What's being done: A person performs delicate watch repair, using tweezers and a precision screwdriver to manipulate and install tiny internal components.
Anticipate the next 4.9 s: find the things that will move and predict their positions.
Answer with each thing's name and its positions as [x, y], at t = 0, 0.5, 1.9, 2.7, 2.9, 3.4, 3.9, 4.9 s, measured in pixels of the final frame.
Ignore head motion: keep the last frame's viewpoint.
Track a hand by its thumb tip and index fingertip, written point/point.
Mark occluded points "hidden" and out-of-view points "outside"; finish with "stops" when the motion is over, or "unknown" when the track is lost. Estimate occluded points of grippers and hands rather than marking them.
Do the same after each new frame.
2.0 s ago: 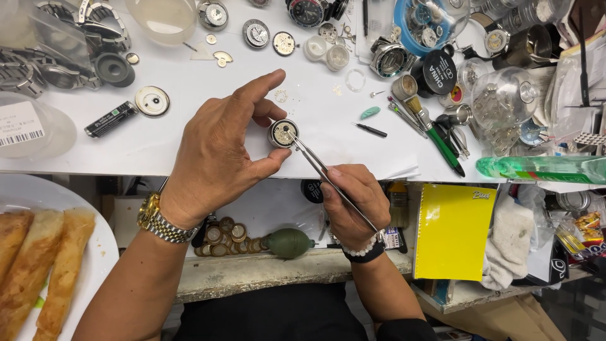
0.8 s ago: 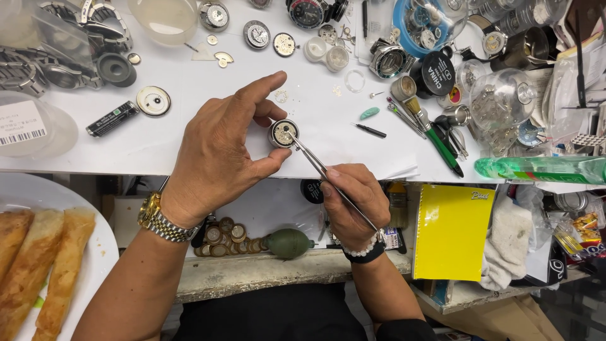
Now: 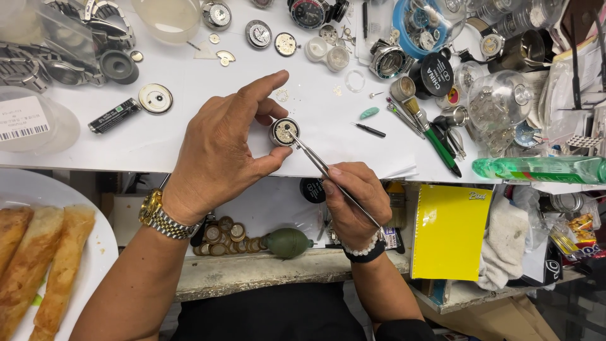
steel tweezers: [335, 181] [336, 180] [336, 181] [347, 175] [348, 170] [366, 165] [359, 155] [350, 189]
watch movement in round dark holder: [285, 132] [285, 132] [286, 134] [285, 140] [282, 141] [283, 144] [283, 144] [287, 135]
tiny metal bridge plate: [338, 91] [338, 91] [338, 91] [338, 91] [338, 91] [338, 91] [338, 91] [323, 130]
left hand: [285, 150]/[281, 79] [285, 151]/[282, 79] [286, 151]/[282, 80] [290, 155]/[281, 79] [288, 153]/[277, 75] [277, 139]/[219, 44] [285, 150]/[268, 64] [296, 152]/[286, 76]
right hand: [325, 182]/[333, 173] [326, 181]/[333, 172] [325, 181]/[332, 173] [349, 181]/[349, 161] [346, 173]/[350, 154] [353, 166]/[369, 149] [355, 155]/[357, 142] [340, 185]/[346, 175]

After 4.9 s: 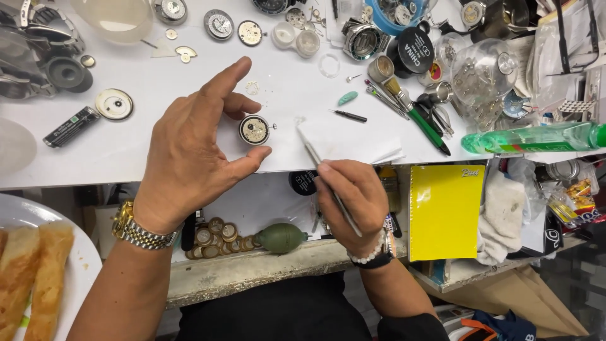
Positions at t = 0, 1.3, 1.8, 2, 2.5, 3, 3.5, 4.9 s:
steel tweezers: [329, 180] [323, 184] [302, 192] [301, 191] [299, 192] [297, 192] [296, 194] [335, 171]
tiny metal bridge plate: [300, 120] [286, 122] [259, 129] [259, 129] [259, 129] [260, 130] [259, 131] [282, 121]
right hand: [319, 176]/[323, 166] [316, 188]/[318, 182] [297, 191]/[294, 187] [297, 191]/[293, 187] [295, 190]/[291, 189] [295, 189]/[289, 189] [295, 190]/[289, 190] [333, 173]/[342, 165]

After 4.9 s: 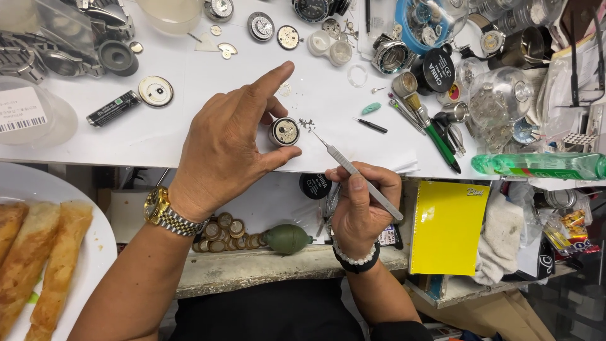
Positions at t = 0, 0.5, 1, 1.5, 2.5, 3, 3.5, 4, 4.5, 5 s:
steel tweezers: [358, 176] [345, 185] [315, 200] [316, 199] [316, 196] [317, 196] [372, 190] [424, 130] [451, 142] [389, 125]
precision screwdriver with green band: [406, 116] [406, 116] [406, 116] [406, 116] [406, 116] [406, 116] [406, 116] [409, 121] [411, 129] [242, 80]
tiny metal bridge plate: [308, 124] [306, 124] [288, 131] [288, 131] [287, 132] [287, 132] hidden hidden hidden hidden
left hand: [299, 153]/[286, 69] [298, 154]/[285, 71] [292, 149]/[285, 70] [288, 148]/[285, 69] [286, 147]/[287, 69] [283, 146]/[287, 69] [288, 149]/[291, 68] [305, 151]/[290, 63] [320, 157]/[311, 112] [272, 106]/[269, 85]
right hand: [356, 178]/[364, 171] [339, 191]/[351, 182] [313, 198]/[309, 196] [312, 199]/[309, 196] [315, 196]/[309, 195] [315, 196]/[311, 194] [359, 190]/[369, 180] [407, 126]/[411, 115] [406, 133]/[428, 128] [375, 143]/[408, 99]

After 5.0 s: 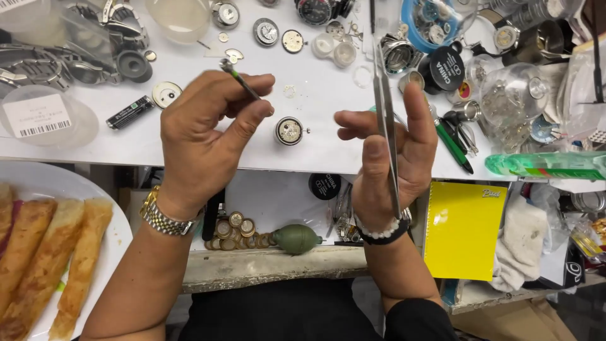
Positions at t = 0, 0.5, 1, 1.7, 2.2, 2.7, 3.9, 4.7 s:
steel tweezers: [386, 123] [350, 177] [348, 178] [347, 177] [348, 177] [347, 177] [339, 175] [339, 174]
precision screwdriver with green band: [242, 82] [260, 97] [265, 99] [269, 105] [271, 106] [270, 106] [259, 100] [263, 105]
left hand: [271, 107]/[268, 87] [279, 111]/[272, 97] [282, 113]/[276, 99] [284, 119]/[278, 107] [284, 119]/[276, 116] [284, 119]/[271, 121] [276, 111]/[271, 100] [278, 116]/[274, 106]
right hand: [373, 141]/[405, 96] [333, 167]/[335, 155] [327, 168]/[331, 156] [326, 166]/[328, 155] [326, 167]/[328, 156] [326, 167]/[329, 155] [320, 165]/[323, 154] [320, 165]/[323, 154]

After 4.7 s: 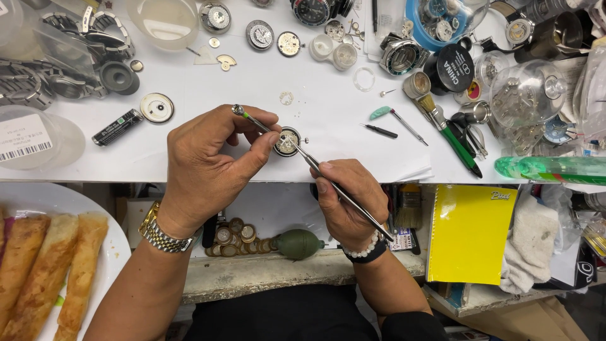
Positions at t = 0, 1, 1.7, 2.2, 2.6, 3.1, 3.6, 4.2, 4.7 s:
steel tweezers: [341, 190] [374, 177] [321, 72] [295, 110] [296, 111] [296, 111] [297, 112] [296, 111] [349, 163]
precision screwdriver with green band: [259, 123] [172, 97] [154, 107] [166, 107] [168, 108] stops
left hand: [275, 132]/[271, 122] [202, 97]/[194, 93] [180, 101]/[177, 95] [189, 103]/[188, 96] [192, 104]/[190, 97] stops
right hand: [321, 181]/[324, 169] [347, 167]/[361, 149] [298, 69]/[295, 24] [283, 108]/[281, 92] [285, 107]/[283, 94] [283, 105]/[281, 93] [285, 105]/[283, 95] [284, 106]/[281, 95] [338, 154]/[334, 150]

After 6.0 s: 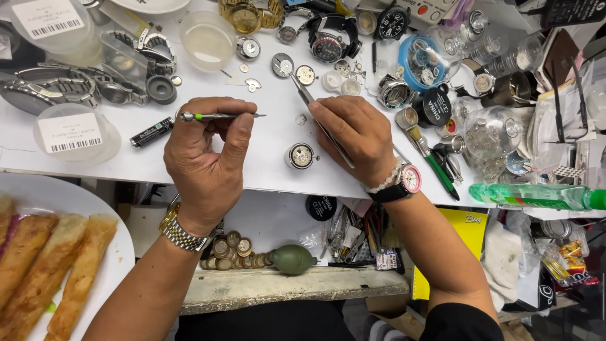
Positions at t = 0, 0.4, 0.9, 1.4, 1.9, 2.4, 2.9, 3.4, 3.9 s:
steel tweezers: [321, 120] [319, 119] [325, 116] [323, 117] [320, 115] [323, 120] [329, 124] [370, 213] [378, 221]
precision screwdriver with green band: [223, 116] [223, 117] [224, 116] [225, 116] [225, 116] [225, 117] [226, 117] [233, 116] [255, 124]
tiny pale perforated disc: hidden hidden hidden hidden hidden [289, 69] [305, 75] [342, 154] [345, 156]
left hand: [243, 114]/[241, 109] [244, 115]/[242, 109] [245, 115]/[243, 109] [245, 116]/[243, 110] [245, 115]/[244, 109] [245, 116]/[244, 109] [245, 115]/[243, 109] [255, 114]/[250, 109] [277, 127]/[268, 120]
right hand: [318, 123]/[313, 107] [317, 122]/[309, 106] [319, 116]/[317, 100] [320, 121]/[314, 105] [317, 118]/[311, 103] [320, 120]/[311, 106] [327, 119]/[317, 108] [364, 209]/[365, 202] [368, 219]/[377, 207]

